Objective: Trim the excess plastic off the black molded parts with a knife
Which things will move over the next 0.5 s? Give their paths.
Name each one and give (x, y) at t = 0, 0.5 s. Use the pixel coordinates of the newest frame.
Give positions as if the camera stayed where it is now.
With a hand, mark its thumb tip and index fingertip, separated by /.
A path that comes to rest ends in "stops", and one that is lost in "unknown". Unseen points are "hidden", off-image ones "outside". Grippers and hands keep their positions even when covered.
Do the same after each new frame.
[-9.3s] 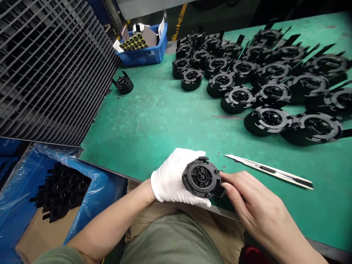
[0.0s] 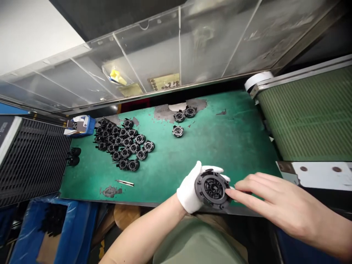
black round molded part: (212, 188) (205, 193)
left hand: (202, 158)/(221, 169) (198, 161)/(220, 178)
right hand: (244, 205)/(223, 196) (244, 208)/(214, 199)

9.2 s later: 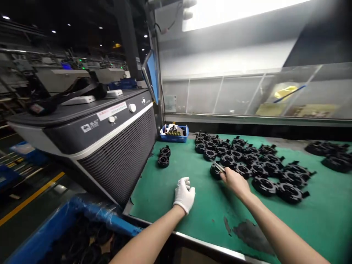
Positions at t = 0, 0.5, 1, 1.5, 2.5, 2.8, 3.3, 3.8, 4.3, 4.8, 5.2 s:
utility knife: (220, 168) (239, 218) (242, 211) (235, 208) (232, 211) (233, 211) (233, 211) (233, 209) (235, 205) (235, 205) (246, 210)
black round molded part: (217, 171) (213, 211) (220, 206) (222, 208) (221, 211) stops
left hand: (195, 189)/(189, 180) (219, 234)/(218, 196) (225, 228)/(224, 198) (228, 228)/(226, 205) (225, 228)/(225, 196) (225, 227)/(225, 197) (225, 228)/(224, 196) (226, 229)/(225, 195) (226, 228)/(224, 195) (226, 228)/(225, 197) (226, 228)/(227, 200)
right hand: (215, 176)/(219, 172) (244, 223)/(239, 225) (247, 215)/(243, 212) (240, 212)/(238, 210) (245, 213)/(232, 210) (247, 216)/(232, 209) (250, 218)/(234, 209) (248, 212)/(235, 207) (247, 210)/(237, 206) (245, 211)/(237, 207) (243, 211)/(238, 205)

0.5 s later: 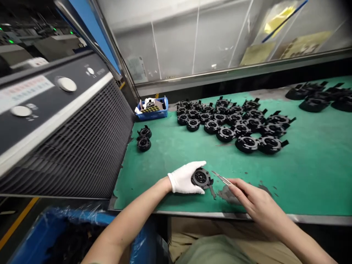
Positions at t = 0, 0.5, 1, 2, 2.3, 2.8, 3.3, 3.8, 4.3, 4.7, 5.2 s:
utility knife: (224, 180) (227, 172) (221, 171) (219, 174) (219, 174) (219, 174) (219, 172) (221, 169) (221, 169) (231, 172) (219, 173)
black round molded part: (201, 177) (207, 173) (209, 173) stops
left hand: (207, 197)/(205, 163) (211, 192)/(211, 163) (215, 191)/(213, 169) (212, 191)/(212, 161) (212, 190)/(212, 162) (212, 191)/(211, 161) (213, 191)/(212, 160) (213, 190)/(211, 160) (213, 191)/(212, 162) (213, 190)/(213, 164) (213, 191)/(213, 170)
right hand: (229, 184)/(225, 185) (232, 175)/(228, 173) (226, 174)/(224, 171) (231, 173)/(218, 173) (232, 176)/(219, 172) (235, 177)/(220, 172) (233, 172)/(221, 171) (232, 171)/(222, 170) (231, 172)/(223, 170) (228, 173)/(224, 168) (226, 176)/(224, 178)

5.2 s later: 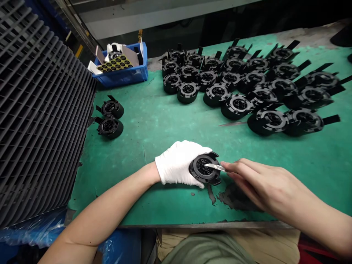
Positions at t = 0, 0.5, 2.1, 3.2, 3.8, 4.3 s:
utility knife: (220, 168) (220, 167) (231, 163) (218, 162) (218, 162) (216, 161)
left hand: (210, 192)/(211, 160) (209, 191)/(211, 160) (213, 196)/(208, 156) (215, 208)/(208, 167) (214, 204)/(204, 172) (213, 204)/(205, 171)
right hand: (231, 173)/(227, 175) (235, 172)/(225, 171) (245, 172)/(231, 167) (235, 156)/(216, 160) (235, 153)/(216, 161) (230, 149)/(213, 160)

